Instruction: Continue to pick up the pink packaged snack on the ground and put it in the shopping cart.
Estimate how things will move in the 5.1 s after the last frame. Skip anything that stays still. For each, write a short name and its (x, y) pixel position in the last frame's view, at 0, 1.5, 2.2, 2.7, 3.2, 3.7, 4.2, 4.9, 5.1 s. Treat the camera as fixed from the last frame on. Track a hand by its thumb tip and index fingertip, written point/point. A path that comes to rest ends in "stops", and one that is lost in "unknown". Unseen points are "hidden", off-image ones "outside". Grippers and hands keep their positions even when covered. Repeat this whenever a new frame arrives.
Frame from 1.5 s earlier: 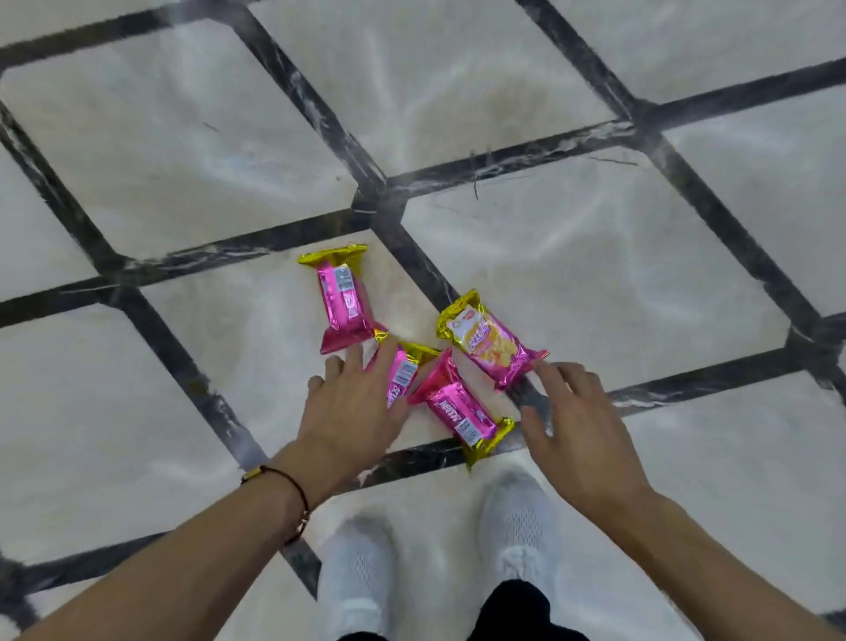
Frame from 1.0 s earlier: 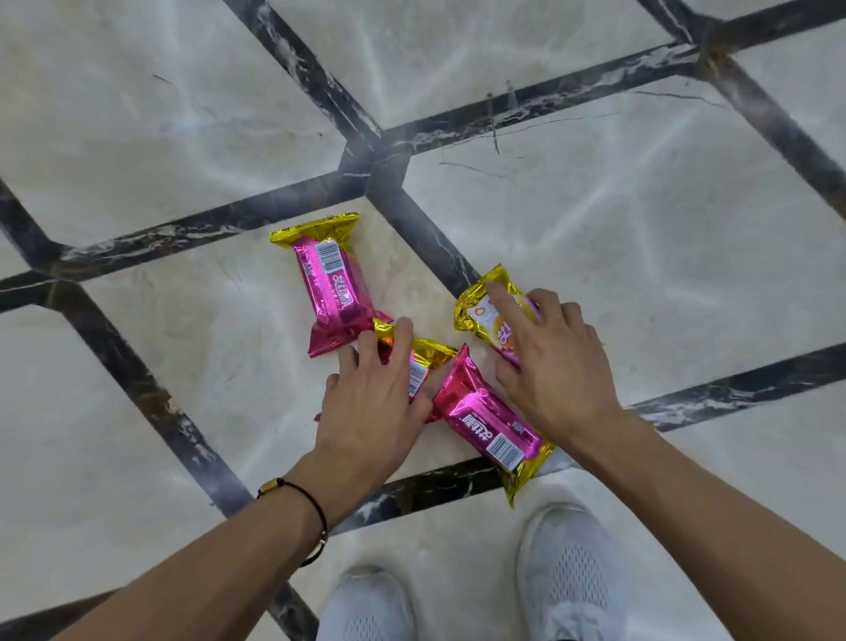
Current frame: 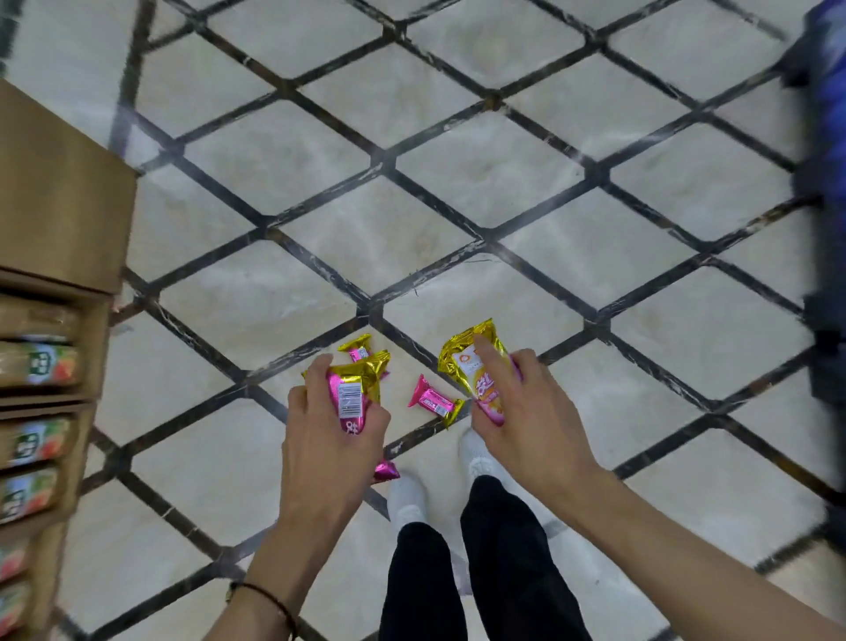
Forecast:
pink and gold snack packet: (352, 407) hidden hidden hidden hidden hidden hidden outside outside
pink and gold snack packet: (480, 375) hidden hidden hidden hidden hidden hidden outside outside

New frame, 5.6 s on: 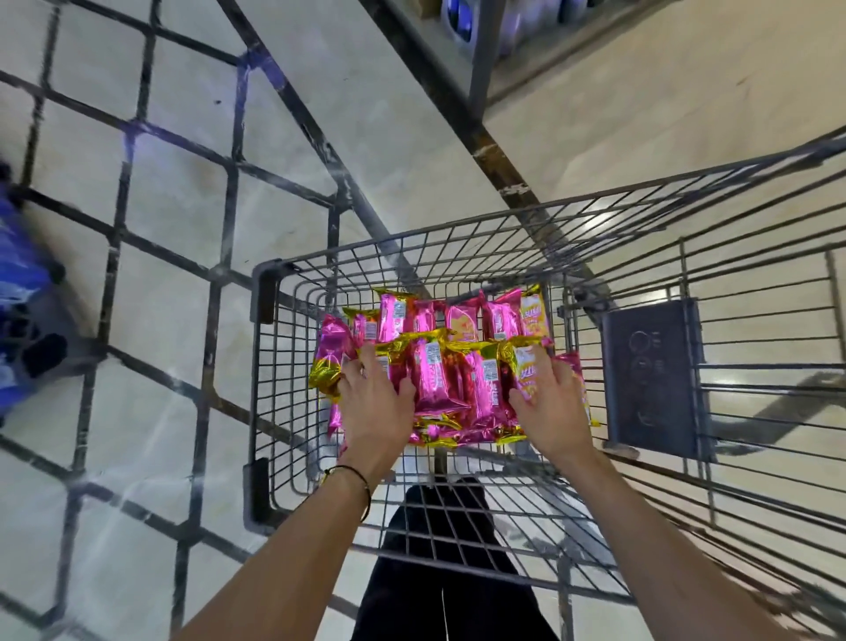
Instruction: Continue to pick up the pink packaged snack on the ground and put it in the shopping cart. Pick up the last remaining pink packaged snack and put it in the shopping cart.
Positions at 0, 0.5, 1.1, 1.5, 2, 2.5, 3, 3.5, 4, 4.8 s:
pink and gold snack packet: (525, 373) (517, 394) hidden hidden hidden hidden hidden hidden hidden hidden
left hand: (405, 379)/(366, 348) (372, 410)/(347, 373) (62, 596)/(0, 525) outside outside unknown
right hand: (514, 392)/(537, 350) (507, 399)/(523, 340) (288, 469)/(293, 352) outside outside unknown

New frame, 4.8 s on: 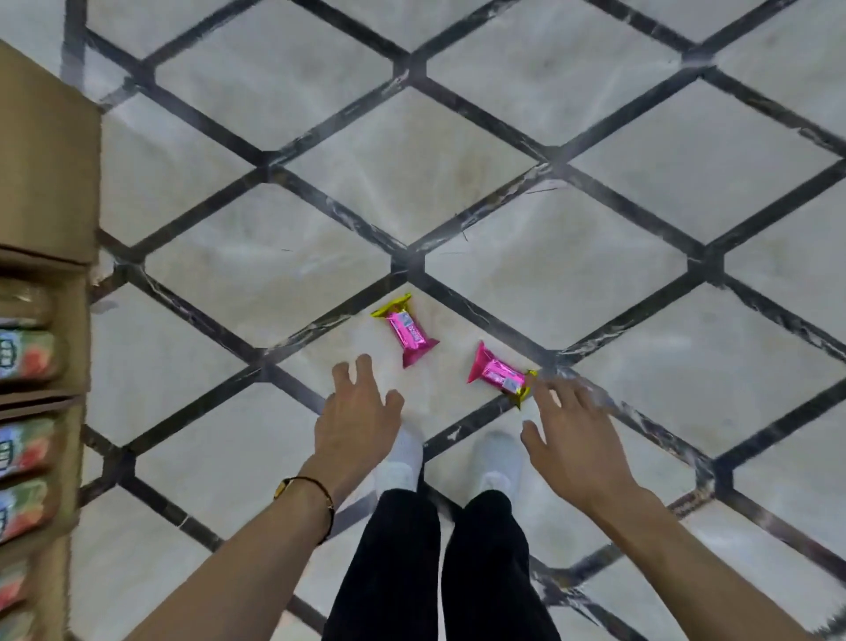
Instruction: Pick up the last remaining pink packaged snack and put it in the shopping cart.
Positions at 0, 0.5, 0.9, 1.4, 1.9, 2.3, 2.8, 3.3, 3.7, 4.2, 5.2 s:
pink and gold snack packet: (406, 330) (406, 330) (408, 328) (405, 349) (345, 229) hidden hidden hidden hidden hidden hidden
pink and gold snack packet: (502, 374) (502, 374) (490, 368) (524, 375) outside hidden hidden hidden hidden hidden hidden
left hand: (390, 388)/(366, 360) (422, 324)/(386, 301) (418, 322)/(404, 297) (421, 345)/(417, 301) (424, 191)/outside unknown
right hand: (531, 427)/(535, 389) (492, 391)/(495, 345) (485, 379)/(485, 336) (507, 378)/(525, 323) outside unknown

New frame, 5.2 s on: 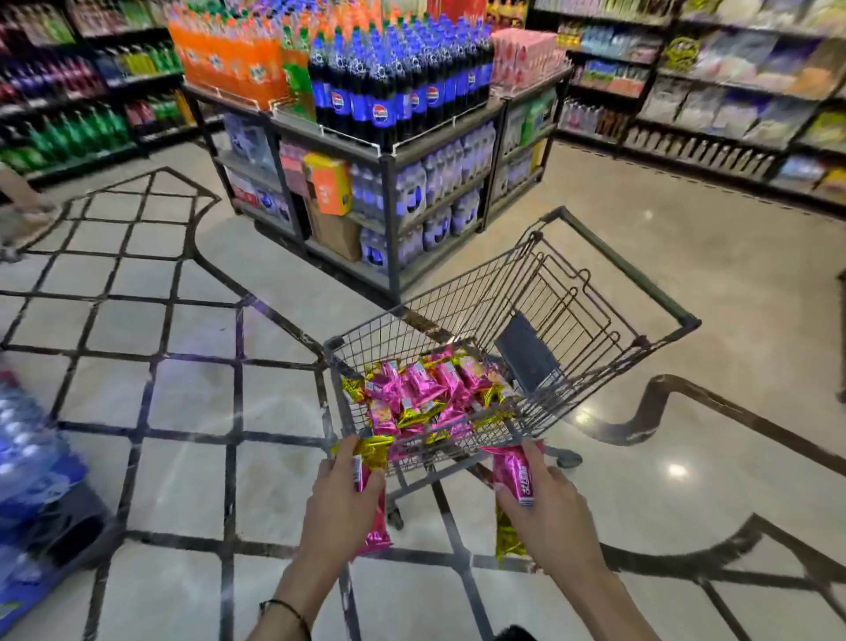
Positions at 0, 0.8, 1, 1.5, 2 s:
pink and gold snack packet: (366, 482) (425, 357) (418, 349) (414, 364) (414, 371)
pink and gold snack packet: (518, 489) (509, 338) (507, 338) (490, 358) (488, 366)
left hand: (377, 463)/(358, 430) (434, 346)/(408, 334) (429, 342)/(404, 331) (420, 361)/(404, 349) (420, 369)/(400, 358)
right hand: (497, 476)/(527, 431) (497, 335)/(504, 313) (498, 337)/(504, 317) (484, 359)/(489, 342) (481, 367)/(484, 352)

